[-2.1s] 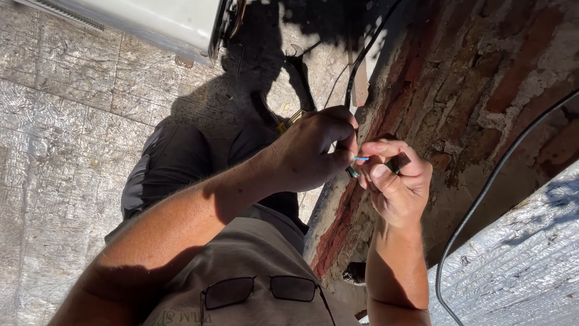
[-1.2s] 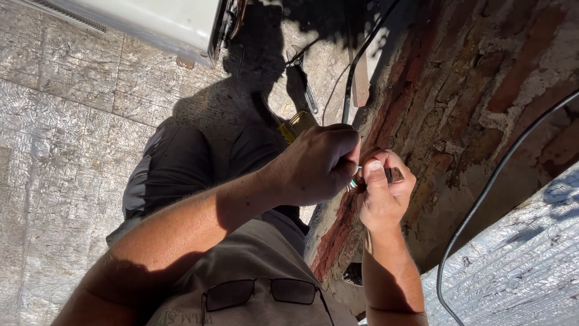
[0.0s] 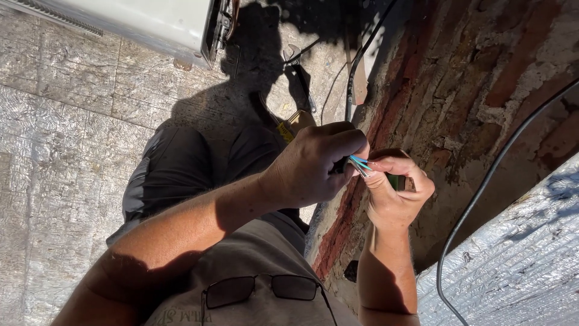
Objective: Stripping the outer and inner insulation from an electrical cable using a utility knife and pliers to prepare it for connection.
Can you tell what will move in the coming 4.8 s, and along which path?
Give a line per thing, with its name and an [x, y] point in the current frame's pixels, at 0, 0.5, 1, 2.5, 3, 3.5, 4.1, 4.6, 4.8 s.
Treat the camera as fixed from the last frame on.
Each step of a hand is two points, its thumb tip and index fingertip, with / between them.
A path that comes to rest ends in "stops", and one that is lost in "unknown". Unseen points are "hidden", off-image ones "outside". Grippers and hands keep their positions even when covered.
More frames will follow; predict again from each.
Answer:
black electrical cable: [350, 83] [361, 90] [361, 93] [362, 91] [363, 89] [354, 83] [362, 83] [366, 86] [361, 86]
left hand: [355, 166]/[359, 157] [352, 148]/[354, 151] [349, 149]/[351, 146] [352, 150]/[352, 158] [358, 155]/[352, 158] [351, 156]/[351, 150] [354, 151]/[354, 151] [358, 162]/[349, 160] [351, 163]/[346, 164]
right hand: [364, 165]/[374, 168] [362, 158]/[372, 152] [357, 165]/[348, 167] [366, 159]/[356, 172] [371, 161]/[356, 173] [362, 161]/[348, 163] [368, 157]/[354, 165] [367, 168]/[358, 164] [357, 176]/[351, 163]

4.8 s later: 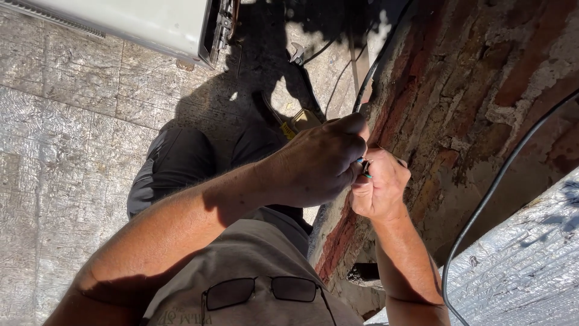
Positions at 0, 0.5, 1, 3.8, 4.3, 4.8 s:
black electrical cable: [364, 85] [362, 79] [360, 76] hidden hidden [339, 51]
green utility knife: hidden [359, 188] [389, 176] hidden hidden [341, 107]
left hand: [353, 165]/[348, 166] [364, 152]/[355, 162] [355, 150]/[347, 155] unknown
right hand: [360, 179]/[354, 164] [376, 165]/[354, 187] [360, 167]/[384, 138] unknown

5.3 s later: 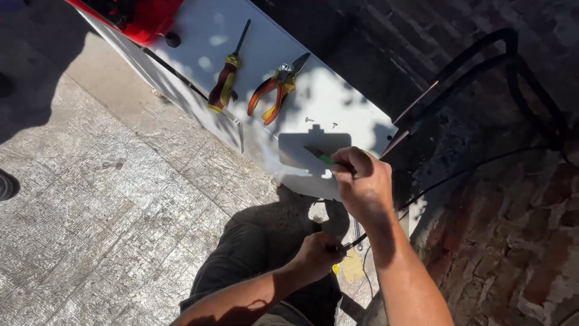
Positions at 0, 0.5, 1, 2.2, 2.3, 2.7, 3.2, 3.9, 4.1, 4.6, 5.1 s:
black electrical cable: [412, 201] [397, 199] [419, 222] [432, 236] [433, 237] [432, 236] [428, 231] [430, 226] [440, 235] [449, 239] [449, 241]
left hand: [341, 254]/[343, 255] [340, 231]/[340, 225] [342, 245]/[337, 239] [361, 254]/[358, 253] [363, 258]/[361, 254] [361, 262]/[361, 259] [359, 261]/[361, 256] [369, 267]/[371, 260] [374, 261]/[377, 260] [375, 264]/[378, 262] [385, 270]/[386, 270]
right hand: [343, 172]/[333, 163] [384, 225]/[380, 217] [355, 247]/[356, 243] [371, 268]/[375, 269] [371, 270]/[375, 271] [365, 262]/[378, 253] [366, 257]/[371, 254] [372, 258]/[374, 257] [389, 269]/[390, 268] stops

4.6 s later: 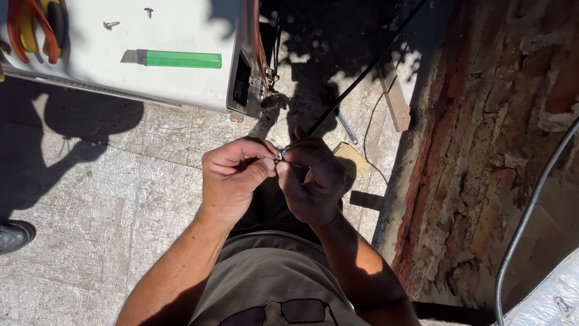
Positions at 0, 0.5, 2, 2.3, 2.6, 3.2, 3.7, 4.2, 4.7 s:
black electrical cable: [353, 86] [349, 89] [352, 91] [341, 89] [344, 88] [346, 86] [339, 74] [346, 71] [327, 72]
left hand: [276, 162]/[274, 159] [283, 165]/[280, 165] [270, 154]/[267, 156] [263, 149]/[261, 153] [267, 151]/[264, 155] [263, 138]/[260, 138] [266, 131]/[264, 131] [257, 125]/[258, 130] [240, 142]/[241, 143]
right hand: [280, 161]/[284, 157] [281, 161]/[282, 162] [271, 160]/[280, 148] [264, 159]/[272, 149] [269, 146]/[271, 146] [264, 146]/[266, 136] [271, 135]/[272, 132] [281, 125]/[281, 122] [252, 83]/[249, 78]

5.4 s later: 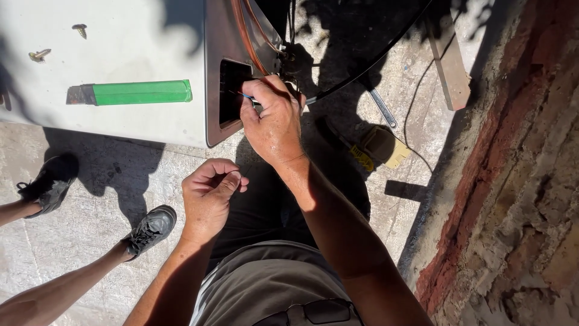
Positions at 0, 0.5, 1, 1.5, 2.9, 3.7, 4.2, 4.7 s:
black electrical cable: [348, 80] [355, 66] [359, 67] [365, 51] [298, 4] outside [316, 3] [352, 61]
green utility knife: [132, 92] [132, 92] [132, 92] [132, 92] [132, 92] [123, 92] [147, 99] [206, 185]
left hand: [238, 171]/[239, 170] [262, 135]/[268, 138] [285, 148]/[285, 146] [316, 158]/[319, 163] [262, 166]/[268, 163] [260, 166]/[265, 169] [211, 166]/[231, 164] [189, 155]/[206, 170]
right hand: [245, 99]/[238, 94] [272, 129]/[272, 130] [284, 131]/[281, 130] [302, 145]/[306, 141] outside [90, 104]/[97, 60] [158, 116]/[159, 98] [201, 213]/[196, 198]

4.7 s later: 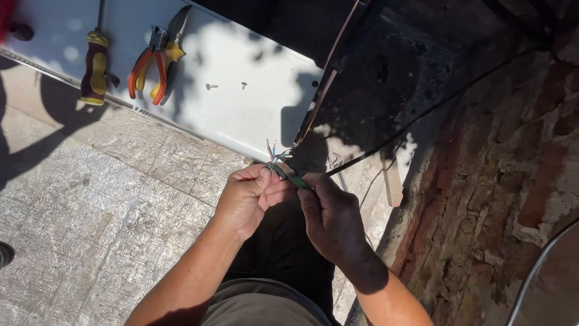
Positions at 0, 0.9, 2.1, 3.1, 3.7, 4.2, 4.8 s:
black electrical cable: [385, 143] [370, 142] [366, 149] [357, 137] [357, 132] [359, 128] [355, 122]
green utility knife: [298, 181] [291, 176] [280, 177] [275, 146] [275, 141] [276, 140] [273, 152]
left hand: [269, 167]/[274, 180] [264, 167]/[268, 184] [264, 166]/[269, 183] [258, 132]/[258, 131] [260, 136]/[259, 137] [260, 130]/[257, 137] [254, 138]/[249, 150]
right hand: [307, 190]/[301, 183] [296, 179]/[295, 178] [281, 188]/[282, 184] [278, 160]/[283, 154] [279, 156]/[286, 162] [282, 155]/[288, 152] [280, 168]/[285, 169]

